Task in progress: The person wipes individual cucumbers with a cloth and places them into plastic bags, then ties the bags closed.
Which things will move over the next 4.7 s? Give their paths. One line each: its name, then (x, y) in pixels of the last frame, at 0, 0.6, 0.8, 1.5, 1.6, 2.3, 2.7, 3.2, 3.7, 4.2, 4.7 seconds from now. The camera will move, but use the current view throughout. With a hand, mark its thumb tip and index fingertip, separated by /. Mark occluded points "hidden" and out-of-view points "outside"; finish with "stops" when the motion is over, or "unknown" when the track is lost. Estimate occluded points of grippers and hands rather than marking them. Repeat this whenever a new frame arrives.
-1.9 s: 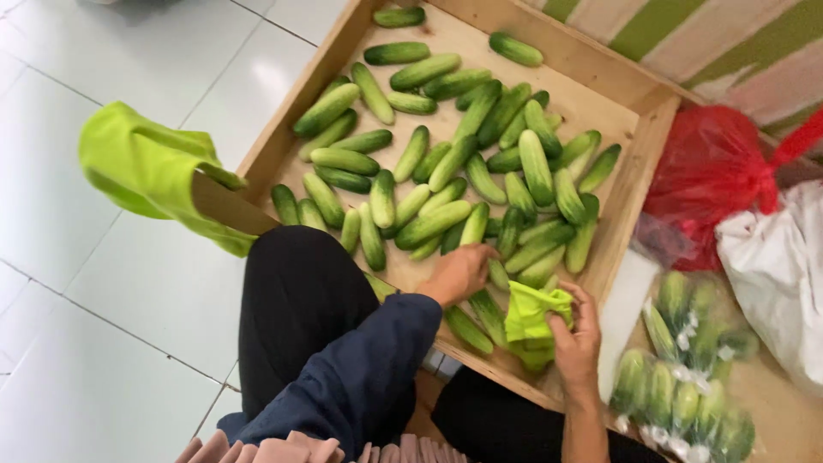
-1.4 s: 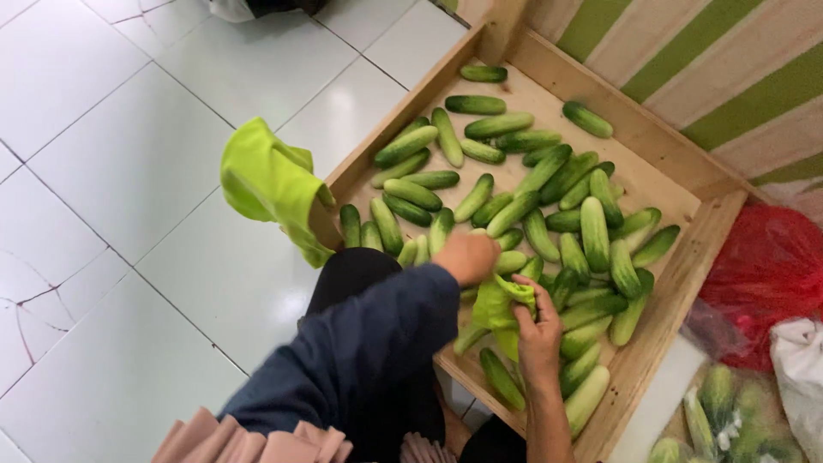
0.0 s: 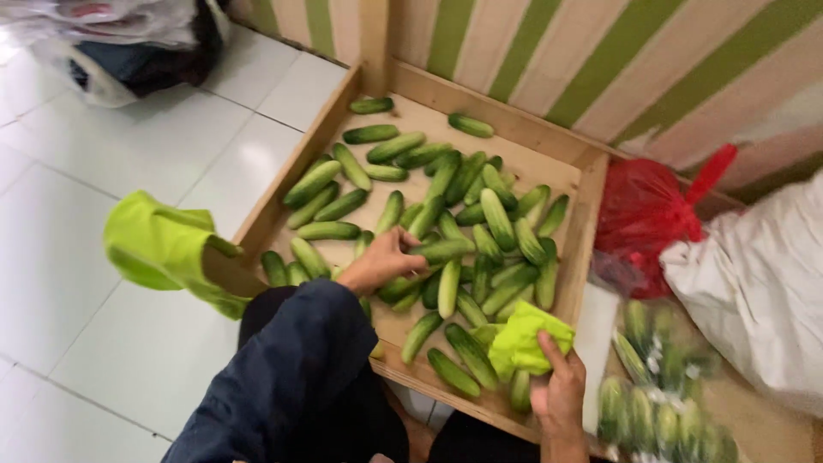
small lime-green wiping cloth: (527, 341) (489, 337) (516, 324) (508, 332) (531, 335) (569, 338) (504, 325) (495, 317) (495, 338) (483, 342) (462, 318)
dark green cucumber: (440, 251) (468, 350) (493, 352) (487, 343) (498, 345) (502, 330) (483, 354) (479, 346) (473, 336) (477, 316) hidden
left hand: (424, 266)/(415, 247) (487, 361)/(493, 344) (498, 368)/(501, 339) (484, 353)/(492, 341) (488, 343)/(494, 329) (478, 325)/(492, 320) (479, 339)/(487, 335) (470, 329)/(472, 342) (464, 303)/(488, 309) (471, 313)/(465, 320) (455, 308)/(466, 307)
right hand: (541, 335)/(544, 322) (488, 339)/(506, 314) (530, 325)/(546, 309) (519, 328)/(519, 330) (548, 328)/(533, 347) (584, 341)/(573, 339) (509, 304)/(527, 307) (463, 342)/(475, 320) (506, 337)/(483, 361) (454, 348)/(471, 319) (457, 317)/(486, 304)

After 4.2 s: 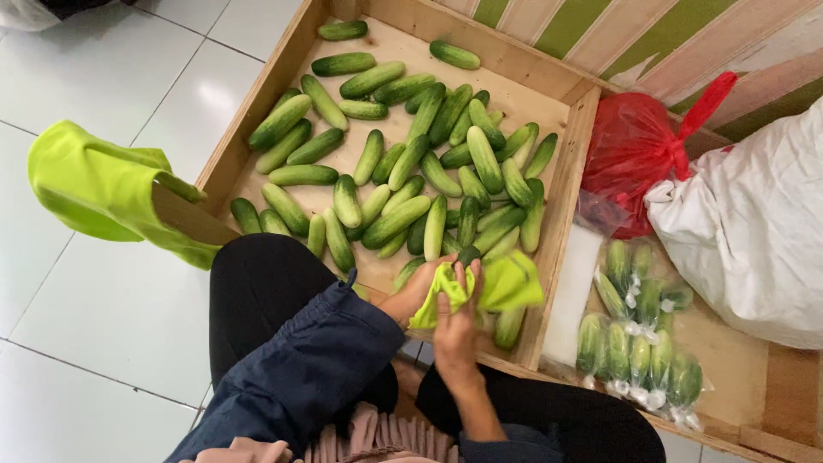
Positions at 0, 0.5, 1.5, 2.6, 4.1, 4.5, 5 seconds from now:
small lime-green wiping cloth: (473, 286) (451, 263) (463, 254) (463, 243) (490, 272) (510, 274) (479, 286)
dark green cucumber: (465, 261) hidden hidden hidden hidden (475, 300) (467, 310)
left hand: (458, 259)/(452, 266) (443, 254)/(453, 253) (462, 247)/(471, 254) (463, 259)/(468, 261) (485, 309)/(475, 279) (477, 314)/(483, 291) (456, 311)/(464, 290)
right hand: (444, 292)/(462, 263) (447, 263)/(475, 248) (460, 243)/(474, 230) (455, 242)/(475, 226) (484, 263)/(486, 275) (541, 257)/(510, 249) (475, 266)/(486, 287)

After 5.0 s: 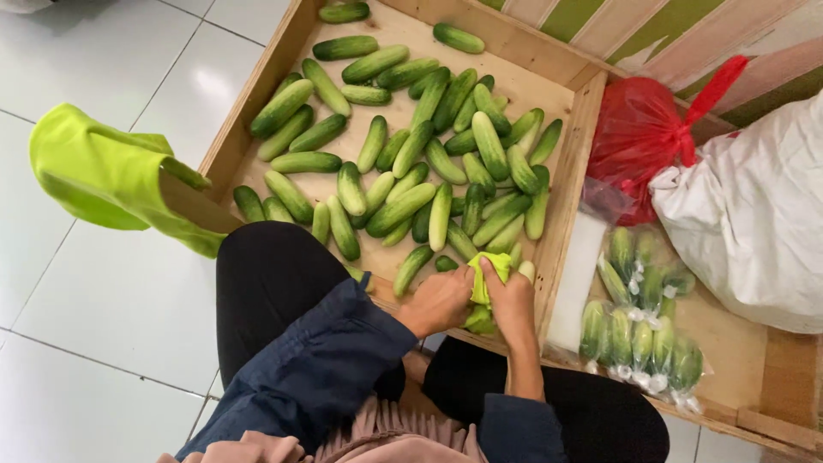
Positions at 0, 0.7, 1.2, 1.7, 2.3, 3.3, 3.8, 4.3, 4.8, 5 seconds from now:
small lime-green wiping cloth: (487, 277) (489, 273) (467, 270) (494, 248) (480, 256) (498, 280) (536, 274) (475, 269) (477, 266) (478, 255)
dark green cucumber: (476, 300) (465, 311) (472, 301) (479, 290) (472, 290) (474, 299) (488, 278) hidden hidden hidden
left hand: (464, 302)/(472, 281) (487, 254)/(491, 266) (462, 258)/(474, 266) (490, 281)/(494, 257) (480, 307)/(478, 283) (483, 319)/(493, 267) (494, 288)/(500, 244) (465, 241)/(483, 255) (451, 232)/(460, 230) (445, 232)/(457, 231)
right hand: (483, 256)/(494, 277) (490, 257)/(508, 233) (454, 268)/(471, 239) (506, 234)/(524, 216) (488, 243)/(503, 220) (503, 270)/(498, 261) (568, 264)/(539, 247) (463, 270)/(487, 251) (468, 276)/(487, 249) (463, 268)/(481, 238)

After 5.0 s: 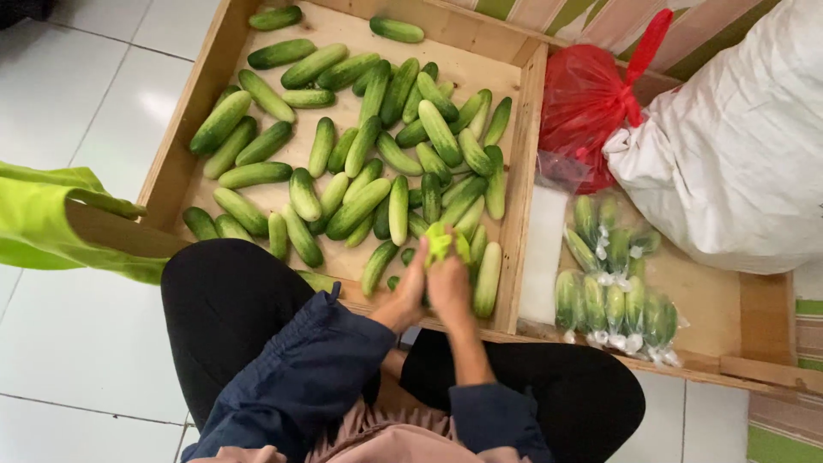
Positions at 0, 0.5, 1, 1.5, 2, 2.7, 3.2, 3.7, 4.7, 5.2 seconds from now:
small lime-green wiping cloth: (442, 242) (439, 247) (431, 256) (412, 260) (414, 260) (418, 262) (418, 273) (423, 267) (455, 233) (456, 239)
left hand: (406, 224)/(421, 221) (415, 218)/(430, 231) (415, 225)/(439, 237) (438, 244)/(438, 226) (427, 236)/(432, 235) (420, 232)/(432, 238) (428, 237)/(437, 251) (424, 248)/(431, 256) (445, 258)/(452, 271) (461, 266)/(463, 261)
right hand: (428, 257)/(444, 225) (420, 242)/(436, 247) (420, 254)/(434, 247) (404, 263)/(432, 234) (405, 257)/(434, 229) (415, 273)/(435, 233) (411, 290)/(436, 249) (416, 282)/(442, 240) (457, 221)/(462, 228) (450, 233)/(457, 236)

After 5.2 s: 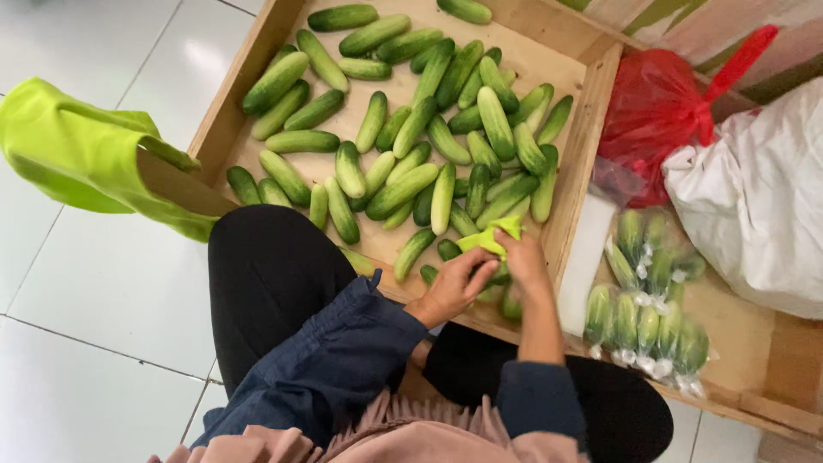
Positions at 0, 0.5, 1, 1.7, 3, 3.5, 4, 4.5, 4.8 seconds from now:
small lime-green wiping cloth: (491, 237) (459, 269) (533, 229) (508, 232) (495, 288) stops
dark green cucumber: (491, 273) (496, 270) (501, 268) (496, 271) (565, 268) (623, 303) (633, 305) (607, 342) (559, 320)
small clear plastic bag: hidden hidden hidden hidden (585, 253) (585, 253) (582, 257) (602, 289) (594, 276)
left hand: (498, 267)/(500, 262) (441, 238)/(457, 250) (493, 257)/(497, 255) (495, 283)/(501, 250) (569, 272)/(569, 240) (563, 301)/(572, 289) (559, 299)/(558, 302) (587, 288)/(589, 291) (589, 272)/(589, 275)
right hand: (486, 230)/(491, 233) (451, 277)/(461, 268) (554, 218)/(556, 221) (530, 220)/(537, 214) (596, 276)/(593, 262) (654, 313)/(655, 306) (663, 317)/(664, 309) (629, 315)/(643, 284) (574, 292)/(577, 290)

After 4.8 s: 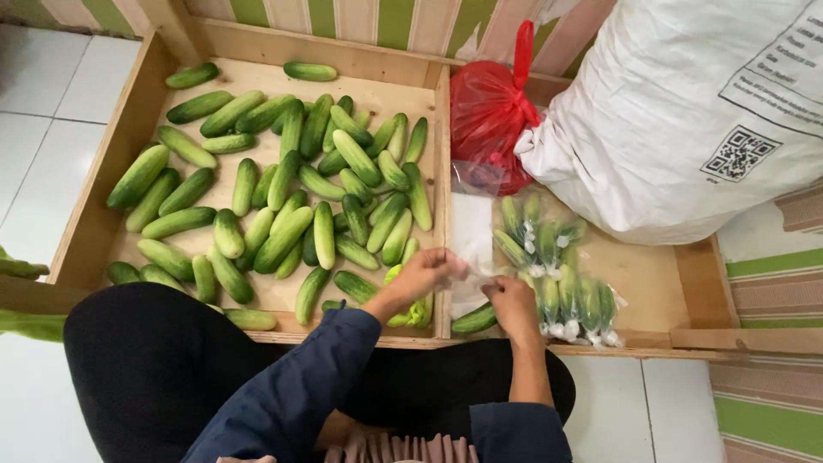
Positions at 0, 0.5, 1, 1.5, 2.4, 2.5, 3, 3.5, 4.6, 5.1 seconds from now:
dark green cucumber: (475, 319) (479, 320) (420, 311) (412, 311) (403, 286) (401, 283) (404, 271) (378, 277) (378, 274) (380, 284)
small clear plastic bag: (471, 268) (385, 215) (345, 219) (330, 254) (308, 248) (310, 249) (309, 252) (298, 251) (312, 265) (346, 290)
left hand: (461, 264)/(462, 267) (354, 185)/(374, 187) (306, 178)/(326, 186) (370, 269)/(380, 271) (356, 256)/(357, 268) (361, 260)/(360, 269) (363, 261)/(361, 269) (365, 265)/(367, 274) (390, 307)/(395, 317) (371, 293)/(380, 306)
right hand: (479, 288)/(484, 286) (474, 288)/(500, 260) (404, 275)/(399, 269) (400, 272)/(396, 285) (421, 275)/(423, 258) (418, 272)/(423, 256) (413, 270)/(424, 257) (381, 281)/(388, 268) (387, 286)/(395, 263) (378, 289)/(380, 268)

